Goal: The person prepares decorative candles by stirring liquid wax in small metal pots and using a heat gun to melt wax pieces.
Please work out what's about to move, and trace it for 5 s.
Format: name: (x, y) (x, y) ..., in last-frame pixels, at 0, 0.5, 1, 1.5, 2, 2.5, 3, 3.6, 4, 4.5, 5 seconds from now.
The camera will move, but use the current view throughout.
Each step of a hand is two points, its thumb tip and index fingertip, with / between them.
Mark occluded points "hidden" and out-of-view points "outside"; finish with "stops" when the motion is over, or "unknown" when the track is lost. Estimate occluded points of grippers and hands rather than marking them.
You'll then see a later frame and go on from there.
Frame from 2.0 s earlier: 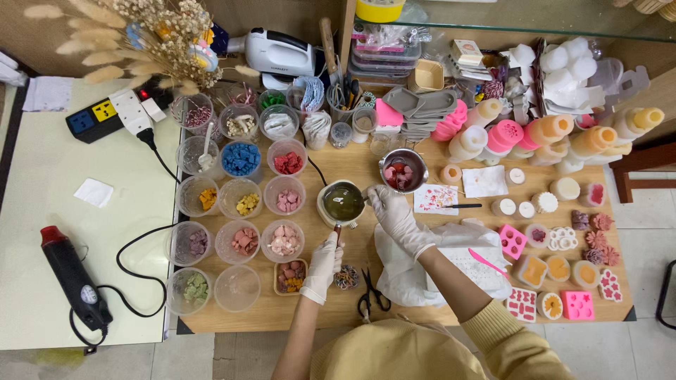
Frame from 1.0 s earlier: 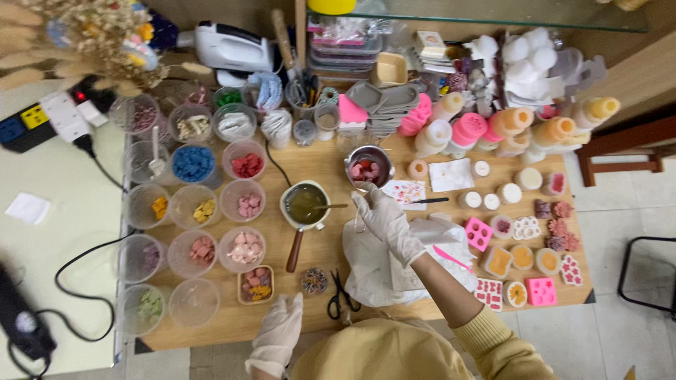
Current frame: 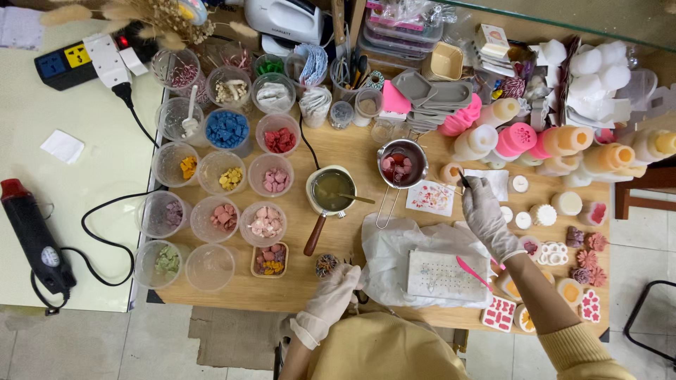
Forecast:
black tweezers: (464, 180) (340, 181) (331, 182) (342, 175) (356, 180) (359, 180) (361, 184) (359, 187) (370, 182) (448, 189) (453, 196)
left hand: (355, 271)/(358, 280) (343, 273)/(349, 278) (337, 270)/(342, 274) (334, 270)/(340, 274) (334, 273)/(339, 278) (334, 274)/(339, 277) (332, 270)/(338, 273) (335, 277)/(339, 278) (339, 278)/(343, 281) (352, 284)/(353, 285) (380, 290)/(375, 292)
right hand: (464, 193)/(464, 182) (344, 187)/(345, 178) (333, 187)/(334, 180) (345, 180)/(348, 174) (365, 182)/(367, 178) (370, 179)/(376, 179) (371, 184)/(376, 181) (371, 189)/(373, 187) (380, 183)/(385, 183) (447, 195)/(443, 186) (454, 201)/(454, 195)

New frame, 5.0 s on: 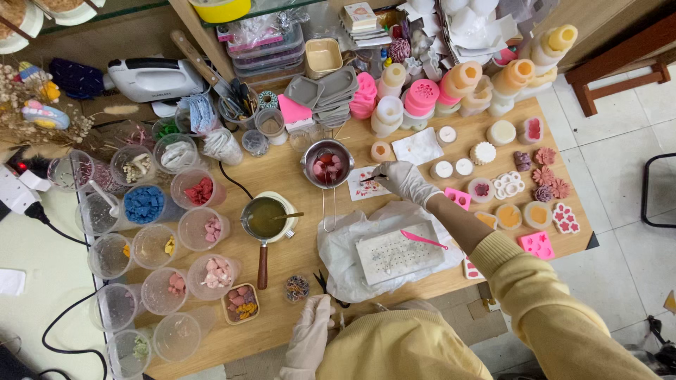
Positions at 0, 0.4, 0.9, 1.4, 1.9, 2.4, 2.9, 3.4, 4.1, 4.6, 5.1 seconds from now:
gold stirring spoon: (287, 216) (287, 216) (287, 216) (287, 216) (273, 210) (250, 211) (263, 204) (273, 209) (269, 206) (271, 204) (256, 207)
black tweezers: (372, 178) (372, 177) (388, 177) (387, 184) (381, 189) stops
left hand: (326, 300)/(329, 302) (328, 296)/(332, 298) (331, 296)/(335, 298) (298, 297)/(308, 290) (257, 261)/(242, 254) (253, 258)/(254, 249) (253, 257)/(256, 249) stops
right hand: (376, 182)/(375, 177) (375, 181)/(372, 175) (392, 182)/(390, 175) (381, 177)/(390, 174) (270, 214)/(271, 206) (248, 218)/(240, 213) (253, 205)/(252, 205) (267, 195)/(266, 202) (265, 197)/(268, 202) (264, 198)/(267, 202) (258, 204)/(256, 204)

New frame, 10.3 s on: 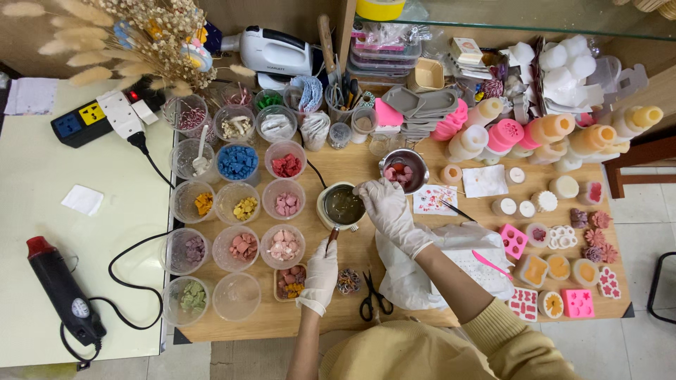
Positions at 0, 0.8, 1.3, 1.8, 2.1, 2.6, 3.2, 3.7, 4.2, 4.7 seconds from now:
gold stirring spoon: (353, 195) (355, 198) (366, 203) stops
pink plastic spatula: (491, 264) (491, 264) (491, 264) (495, 266) (502, 263) (355, 226) (341, 227) (342, 228) (344, 229) (358, 214)
left hand: (334, 244)/(332, 239) (335, 243)/(333, 238) (331, 249)/(329, 245) (328, 250)/(329, 248) (329, 256)/(325, 252) (338, 247)/(337, 241) stops
right hand: (363, 192)/(360, 192) (367, 197)/(365, 198) (425, 207)/(428, 202) (499, 276)/(510, 264) (507, 274)/(506, 258) (366, 232)/(367, 227) (353, 233)/(353, 230) (353, 234)/(354, 231) (353, 232)/(353, 229) (369, 220)/(369, 219)

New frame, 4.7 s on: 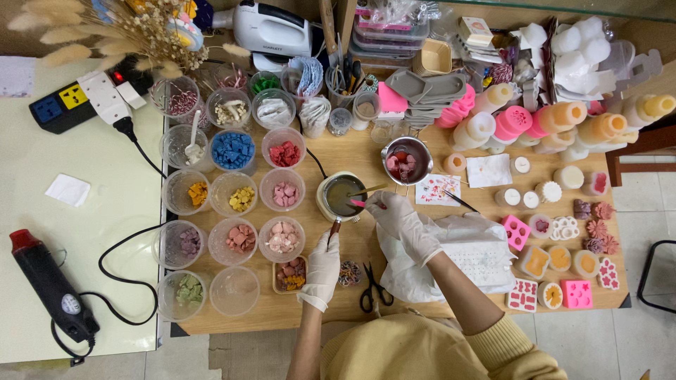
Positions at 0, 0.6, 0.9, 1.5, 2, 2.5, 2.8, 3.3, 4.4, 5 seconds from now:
pink plastic spatula: (359, 204) (374, 208) (354, 213) (347, 217) (346, 219) (345, 220) (345, 219) (345, 217) (355, 219) (360, 211)
right hand: (369, 209)/(368, 208) (391, 218)/(379, 204) (363, 216)/(364, 212) (356, 219)/(358, 216) (355, 223)/(357, 219) (357, 224)/(357, 218) (360, 224)/(361, 222) (352, 224)/(355, 221) (369, 224)/(364, 217) (368, 215)/(370, 219)

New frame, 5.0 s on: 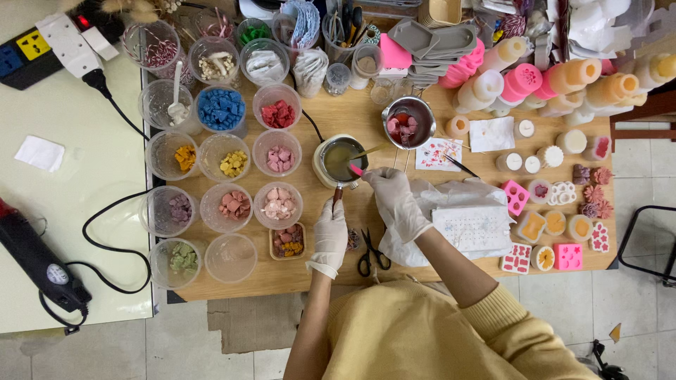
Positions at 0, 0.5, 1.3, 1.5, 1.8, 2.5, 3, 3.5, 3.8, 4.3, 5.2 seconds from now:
small saucepan with wooden handle: (343, 159) (339, 157) (341, 153) (342, 154) (342, 151) (290, 158) (279, 160) (329, 145) (368, 124) (380, 107) (371, 141)
gold stirring spoon: (365, 153) (365, 153) (365, 153) (365, 153) (365, 153) (312, 147) (306, 144) (362, 128) (398, 108) (408, 85) (366, 99)
pink plastic spatula: (358, 171) (372, 177) (423, 179) (465, 207) (467, 214) (473, 215) stops
steel melting pot with pink wax pieces: (408, 122) (408, 122) (408, 122) (408, 122) (408, 122) (401, 114) (395, 129) (408, 126) stops
white folded tissue: (491, 134) (491, 134) (491, 134) (491, 134) (491, 134) (491, 134) (491, 134) (491, 134) (499, 118) (448, 134) (345, 130)
left hand: (340, 201)/(339, 196) (339, 198)/(340, 195) (343, 199)/(347, 198) (341, 195)/(349, 200) (338, 183)/(346, 197) (290, 207)/(307, 222) (278, 214)/(292, 228) (316, 194)/(329, 210) (354, 178)/(367, 197) (366, 164)/(382, 184) (360, 195)/(370, 217)
right hand: (367, 174)/(369, 180) (379, 178)/(383, 185) (427, 184)/(430, 178) (473, 217)/(476, 210) (477, 225)/(491, 204) (380, 151)/(385, 146) (373, 162)/(380, 160) (451, 138)/(449, 132) (475, 122)/(488, 114) (467, 150)/(454, 131) (417, 106)/(363, 113)

